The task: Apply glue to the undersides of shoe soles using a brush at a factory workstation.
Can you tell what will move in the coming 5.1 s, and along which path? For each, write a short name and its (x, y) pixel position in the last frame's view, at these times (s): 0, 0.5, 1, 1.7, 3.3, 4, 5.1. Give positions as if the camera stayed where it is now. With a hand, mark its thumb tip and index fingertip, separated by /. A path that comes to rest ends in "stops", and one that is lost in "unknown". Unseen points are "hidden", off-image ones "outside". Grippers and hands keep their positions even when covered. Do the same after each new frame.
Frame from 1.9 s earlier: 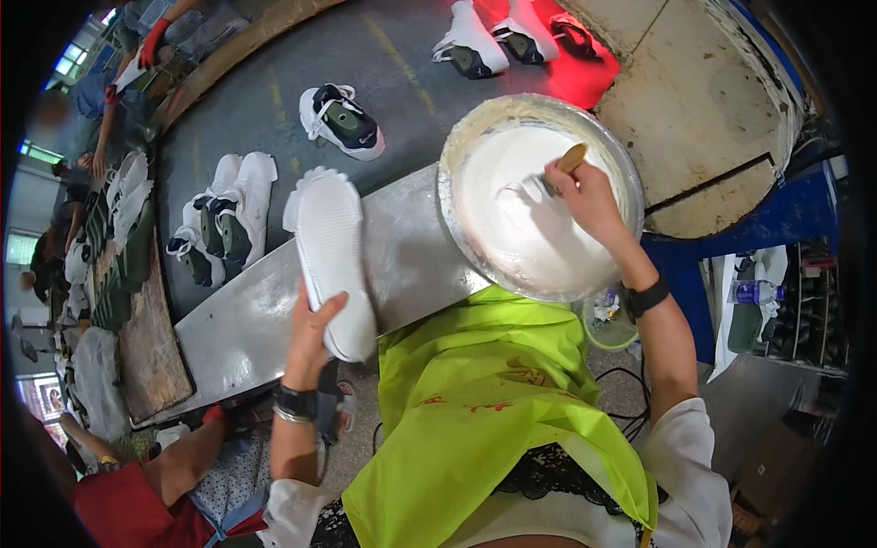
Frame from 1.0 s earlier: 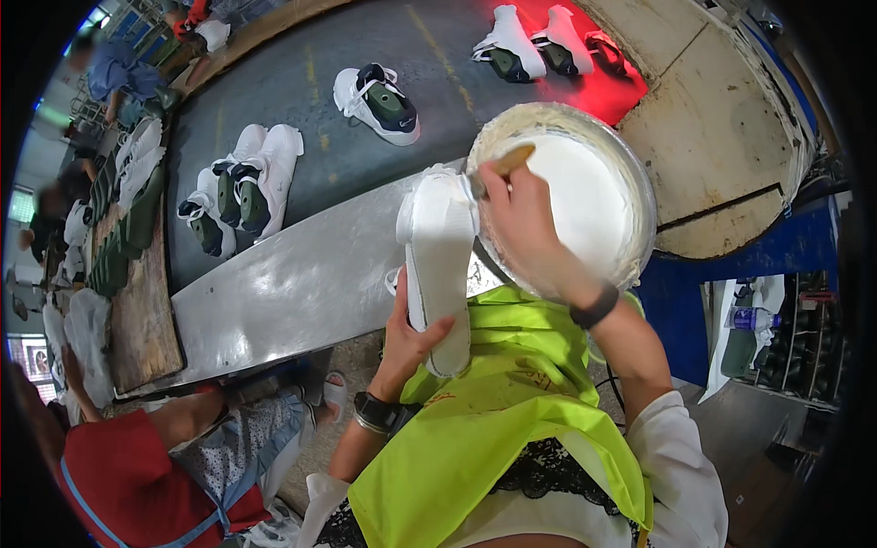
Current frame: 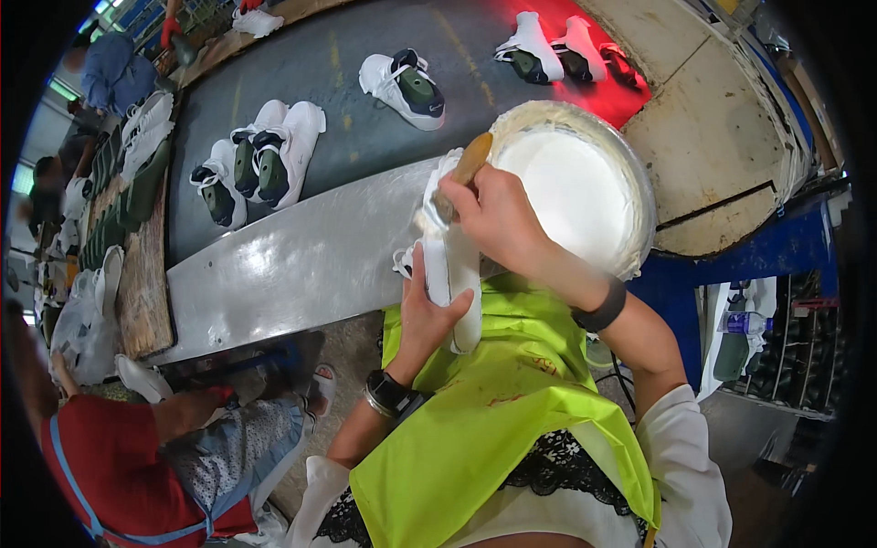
wooden-handled glue brush: (460, 173) (464, 168) (452, 174) (462, 178) (626, 184) (598, 205) (564, 162)
white and green sneaker: (449, 258) (448, 261) (438, 264) (401, 267) (530, 38) stops
white and green sneaker: (404, 89) (404, 89) (404, 89) (404, 89) (406, 93) (365, 214) (354, 225)
left hand: (466, 295)/(416, 246) (462, 299)/(412, 247) (451, 302)/(404, 251) (413, 317)/(384, 264) (403, 84)/(388, 98) (383, 207)/(330, 159) (368, 227)/(335, 194)
right hand: (451, 176)/(461, 188) (457, 171)/(467, 177) (443, 178)/(455, 180) (453, 187)/(447, 181) (628, 185)/(617, 179) (605, 201)/(589, 194) (564, 156)/(557, 156)

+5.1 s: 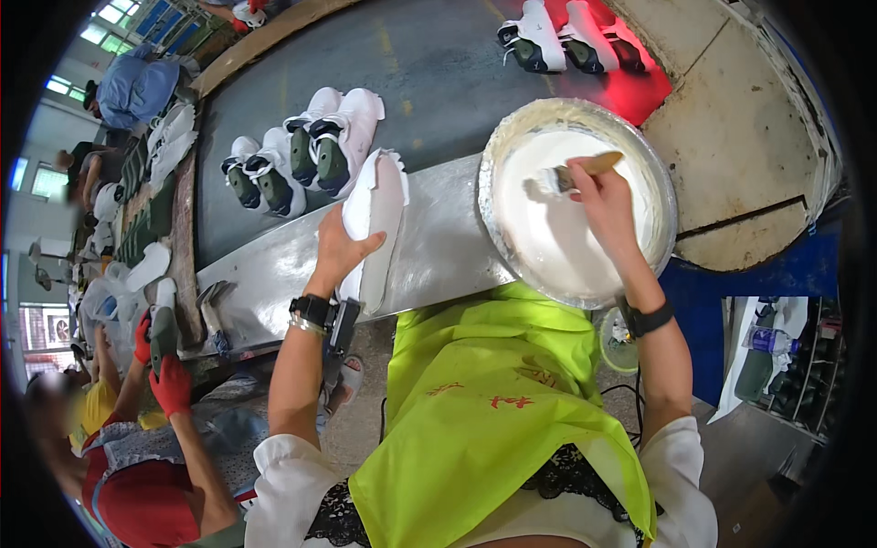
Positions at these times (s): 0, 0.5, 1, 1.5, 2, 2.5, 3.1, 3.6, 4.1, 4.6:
wooden-handled glue brush: (575, 171) (476, 211) (511, 203) (482, 186) (485, 208) (505, 241) (485, 278) (567, 212) (621, 189) (633, 203)
white and green sneaker: (374, 230) (441, 297) (447, 315) (439, 317) (428, 323) (413, 326) (396, 334) (426, 99) (508, 36) (516, 35)
white and green sneaker: (345, 141) (345, 141) (345, 141) (345, 141) (345, 141) (345, 141) (345, 141) (345, 141) (345, 141) (387, 125)
left hand: (382, 237)/(352, 203) (450, 312)/(427, 277) (453, 335)/(416, 289) (450, 336)/(420, 295) (440, 337)/(414, 297) (430, 341)/(403, 299) (415, 341)/(395, 304) (434, 100)/(425, 92) (511, 59)/(487, 37) (396, 151)/(357, 160)
right hand: (575, 166)/(569, 165) (466, 208)/(463, 211) (507, 207)/(506, 200) (475, 190)/(476, 186) (476, 217)/(476, 216) (487, 247)/(486, 239) (481, 282)/(479, 271) (568, 219)/(560, 206) (625, 188)/(614, 183) (638, 201)/(623, 200)

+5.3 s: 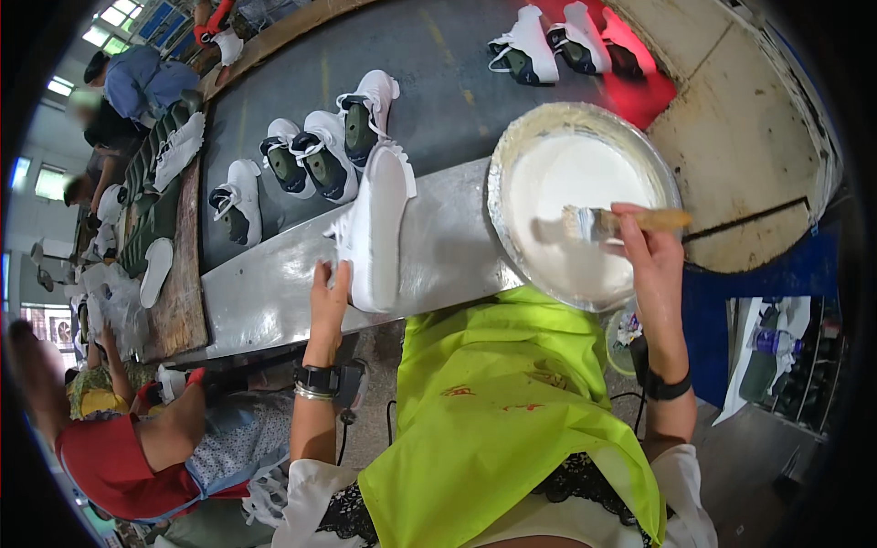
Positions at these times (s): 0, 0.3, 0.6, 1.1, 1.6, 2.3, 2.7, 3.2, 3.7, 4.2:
wooden-handled glue brush: (623, 222) (595, 191) (568, 197) (556, 168) (475, 154) (451, 177) (462, 185) (496, 223) (427, 253) (483, 223)
white and green sneaker: (374, 229) (366, 228) (369, 228) (429, 259) (443, 264) (441, 276) (438, 271) (418, 271) (410, 272) (395, 277)
left hand: (353, 261)/(344, 256) (382, 264)/(348, 235) (376, 253)/(335, 238) (427, 304)/(430, 281) (441, 309)/(432, 276) (446, 309)/(432, 277) (442, 309)/(428, 275) (417, 314)/(419, 282) (412, 314)/(411, 281) (394, 319)/(402, 286)
right hand: (630, 214)/(615, 206) (589, 192)/(587, 190) (566, 201)/(574, 211) (546, 172)/(541, 166) (461, 166)/(456, 169) (433, 198)/(439, 198) (445, 180)/(450, 184) (479, 218)/(485, 218) (412, 258)/(417, 253) (466, 215)/(474, 220)

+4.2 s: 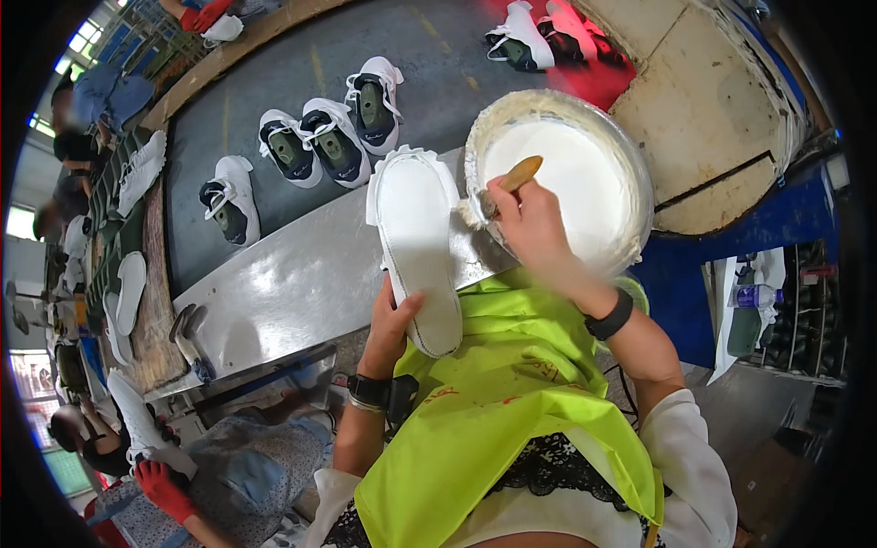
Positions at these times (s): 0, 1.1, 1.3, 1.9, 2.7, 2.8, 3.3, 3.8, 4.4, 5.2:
wooden-handled glue brush: (502, 188) (600, 158) (604, 158) (603, 178) (581, 166) (598, 148) (506, 147) (541, 186) (507, 167) (493, 129)
white and green sneaker: (417, 251) (478, 29) (547, 58) stops
white and green sneaker: (375, 104) (375, 104) (375, 104) (414, 144) (417, 223) (429, 225) (476, 234) (472, 233) (472, 238) (475, 243)
left hand: (420, 294)/(418, 265) (476, 63)/(436, 51) (434, 75)/(387, 41) (389, 137)/(403, 149) (421, 256)/(368, 213) (434, 257)/(389, 219) (488, 267)/(454, 238) (484, 269)/(450, 238) (485, 268)/(447, 239) (488, 274)/(435, 243)
right hand: (488, 180)/(491, 188) (603, 155)/(593, 154) (607, 155)/(596, 155) (611, 169)/(596, 167) (579, 167)/(578, 170) (591, 150)/(585, 151) (502, 146)/(495, 149) (535, 181)/(533, 186) (503, 175)/(497, 173) (488, 141)/(485, 140)

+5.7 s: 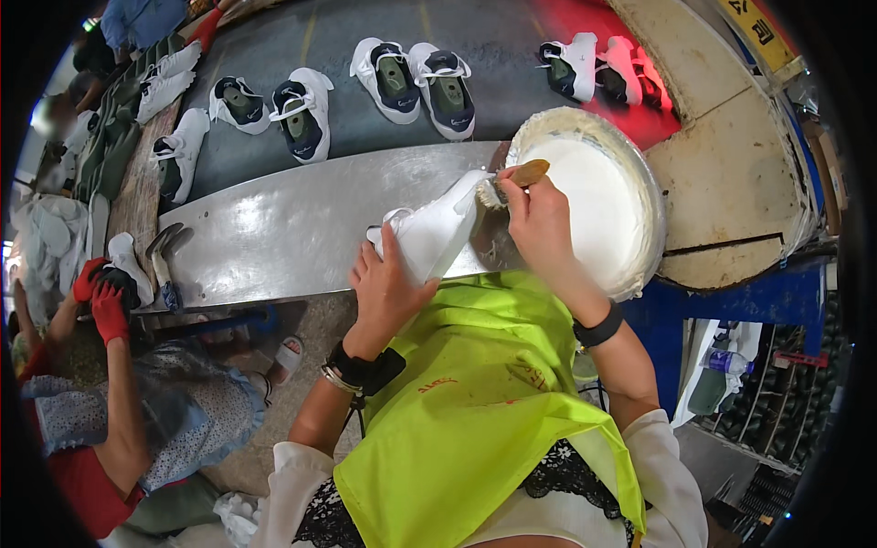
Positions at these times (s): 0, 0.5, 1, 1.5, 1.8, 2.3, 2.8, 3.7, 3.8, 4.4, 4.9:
wooden-handled glue brush: (510, 181) (506, 200) (500, 196) (497, 231) (583, 190) (598, 174) (521, 182) (583, 181) (589, 180) (644, 205) (614, 188)
white and green sneaker: (432, 233) (440, 234) (440, 241) (438, 252) (413, 247) (412, 234) (412, 237) (488, 131) (497, 117) (534, 41) (545, 45)
white and green sneaker: (444, 90) (444, 90) (444, 90) (444, 90) (444, 90) (444, 90) (444, 90) (444, 90) (444, 90) (444, 90) (470, 107)
left hand: (429, 279)/(385, 224) (442, 229)/(453, 197) (427, 238)/(450, 203) (406, 241)/(433, 205) (394, 285)/(344, 220) (403, 272)/(342, 205) (400, 277)/(338, 212) (456, 166)/(392, 105) (466, 149)/(402, 93) (549, 68)/(508, 34) (501, 100)/(493, 100)
right hand: (511, 183)/(508, 180) (500, 206)/(498, 196) (486, 203)/(486, 192) (493, 236)/(489, 226) (583, 185)/(580, 183) (591, 171)/(586, 174) (502, 188)/(497, 182) (573, 172)/(569, 165) (578, 176)/(575, 168) (649, 205)/(641, 199) (618, 188)/(608, 182)

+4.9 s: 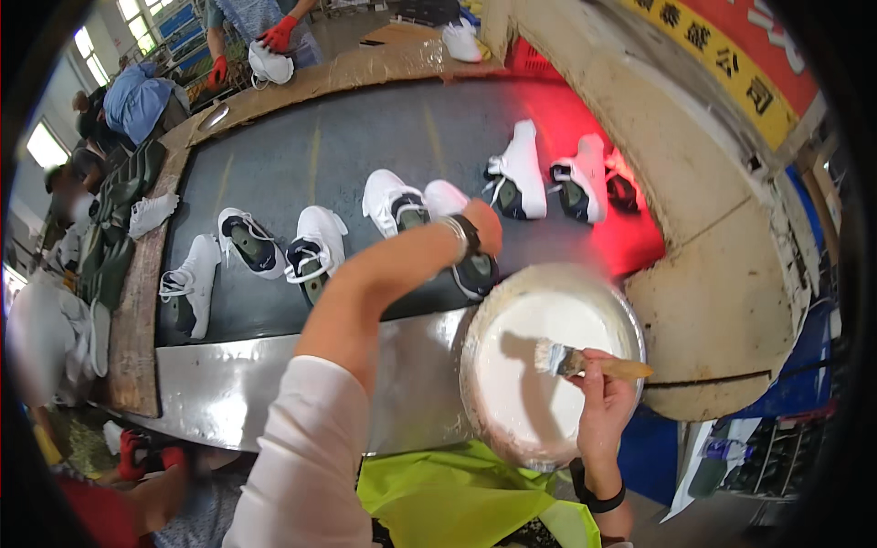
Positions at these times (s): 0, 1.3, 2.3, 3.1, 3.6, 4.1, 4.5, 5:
wooden-handled glue brush: (592, 363) (591, 377) (597, 399) (563, 349) (599, 336) (524, 357) (537, 359) (503, 309)
white and green sneaker: (459, 240) (357, 250) (373, 242) (332, 353) (400, 368) (446, 384) stops
left hand: (487, 243)/(480, 242) (376, 262)/(331, 236) (370, 249)/(346, 249) (328, 400)/(302, 334) (413, 425)/(406, 389) (463, 436)/(439, 391) (459, 438)/(431, 390) (462, 434)/(429, 387)
right hand: (595, 365)/(587, 355) (597, 373)/(582, 367) (604, 396)/(591, 382) (560, 351)/(563, 358) (597, 337)/(592, 333) (514, 355)/(502, 348) (526, 361)/(526, 365) (492, 314)/(491, 311)

